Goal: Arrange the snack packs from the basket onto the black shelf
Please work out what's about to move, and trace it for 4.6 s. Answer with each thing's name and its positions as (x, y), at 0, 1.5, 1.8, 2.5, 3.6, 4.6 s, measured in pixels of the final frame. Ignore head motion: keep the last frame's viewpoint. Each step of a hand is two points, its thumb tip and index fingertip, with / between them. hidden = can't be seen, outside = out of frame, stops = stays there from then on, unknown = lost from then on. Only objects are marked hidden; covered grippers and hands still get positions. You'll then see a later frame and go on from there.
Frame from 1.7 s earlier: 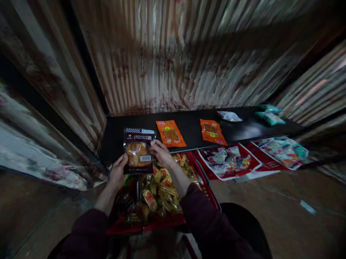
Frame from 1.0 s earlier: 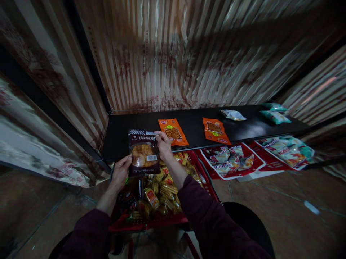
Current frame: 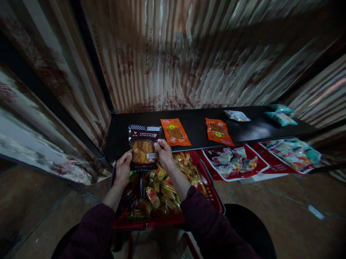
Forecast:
dark brown potato slice pack: (144, 147) (135, 149) (136, 147) (133, 143) (144, 139) (144, 156)
left hand: (132, 152)/(133, 150) (126, 152)/(126, 154) unknown
right hand: (154, 143)/(157, 144) (151, 162)/(153, 156) (150, 161)/(153, 152) (136, 174)/(142, 150) (147, 157)/(154, 142) (153, 165)/(148, 163)

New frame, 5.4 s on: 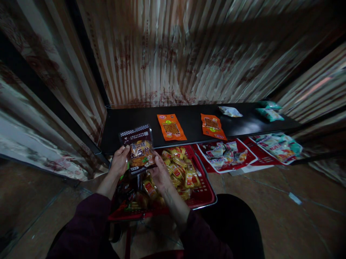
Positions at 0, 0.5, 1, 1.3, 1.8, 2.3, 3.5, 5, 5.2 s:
dark brown potato slice pack: (138, 149) (142, 152) (142, 152) (146, 149) (146, 144) (137, 136) (133, 122) hidden (121, 109)
left hand: (132, 145)/(131, 146) (135, 148)/(135, 148) (134, 146)/(135, 146) (136, 149)/(136, 145) (135, 149)/(136, 149) (126, 142)/(127, 142) (121, 136)/(120, 133) unknown
right hand: (156, 157)/(154, 154) (155, 148)/(156, 145) (155, 147)/(156, 143) (158, 143)/(160, 141) (157, 137)/(159, 135) (149, 150)/(149, 146) (141, 133)/(146, 131) unknown

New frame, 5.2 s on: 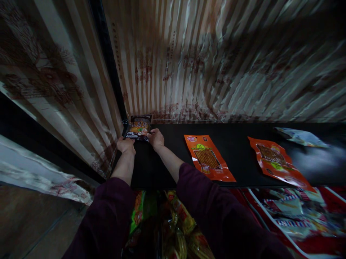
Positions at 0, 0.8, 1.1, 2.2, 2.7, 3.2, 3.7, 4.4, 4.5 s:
dark brown potato slice pack: (147, 239) (147, 239) (147, 239) (147, 239) (147, 239) (147, 239) (147, 239) (159, 234) (161, 233)
right hand: (147, 134)/(150, 133) (151, 134)/(151, 132) (149, 134)/(151, 131) (149, 134)/(146, 126) (149, 137)/(145, 128) (152, 143)/(146, 137) (186, 235)/(174, 222) (174, 249)/(164, 228) (171, 250)/(161, 227)

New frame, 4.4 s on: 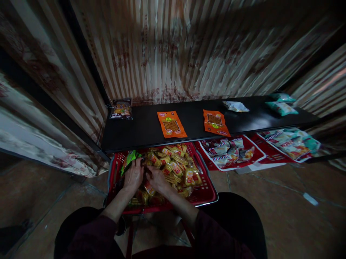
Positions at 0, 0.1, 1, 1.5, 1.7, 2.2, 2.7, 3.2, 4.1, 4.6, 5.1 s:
dark brown potato slice pack: (143, 177) (144, 176) (148, 160) (156, 154) (160, 154) (160, 154) (159, 150) (153, 153) (147, 157) (147, 156) (143, 159)
left hand: (141, 167)/(141, 160) (140, 167)/(142, 159) (147, 155)/(145, 150) (142, 155)/(143, 152) (140, 155)/(140, 152) (137, 157)/(136, 153) (143, 162)/(140, 162) (134, 158)/(133, 157) (130, 153)/(128, 153) (130, 153)/(128, 153) unknown
right hand: (148, 175)/(143, 167) (146, 175)/(141, 167) (146, 170)/(149, 158) (167, 160)/(165, 154) (172, 156)/(170, 155) (173, 155)/(172, 157) (170, 159)/(166, 161) (163, 170)/(157, 165) (169, 166)/(171, 167) (168, 165)/(170, 166) (164, 172)/(167, 175)

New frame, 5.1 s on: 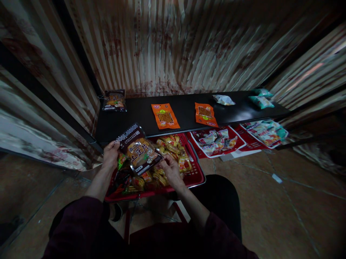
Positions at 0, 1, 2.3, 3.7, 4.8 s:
dark brown potato slice pack: (138, 150) (138, 150) (140, 143) (135, 143) (137, 153)
right hand: (159, 159)/(162, 161) (161, 156)/(159, 159) (158, 156)/(158, 151) (142, 169)/(131, 158) (160, 149)/(159, 145)

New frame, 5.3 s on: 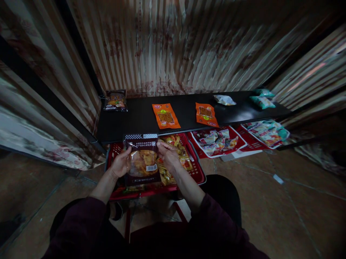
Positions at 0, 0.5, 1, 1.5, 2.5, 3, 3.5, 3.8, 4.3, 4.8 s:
dark brown potato slice pack: (142, 160) (147, 154) (143, 148) (142, 148) (140, 150) (143, 151) (145, 159) (145, 155) (146, 146) (137, 130)
left hand: (132, 148)/(143, 150) (137, 161)/(141, 146) (136, 158)/(138, 143) (135, 157)/(137, 143) (133, 154)/(135, 142) (137, 156)/(138, 144) (142, 158)/(142, 144) (140, 155)/(138, 141) (140, 153)/(137, 143) (131, 138)/(127, 132)

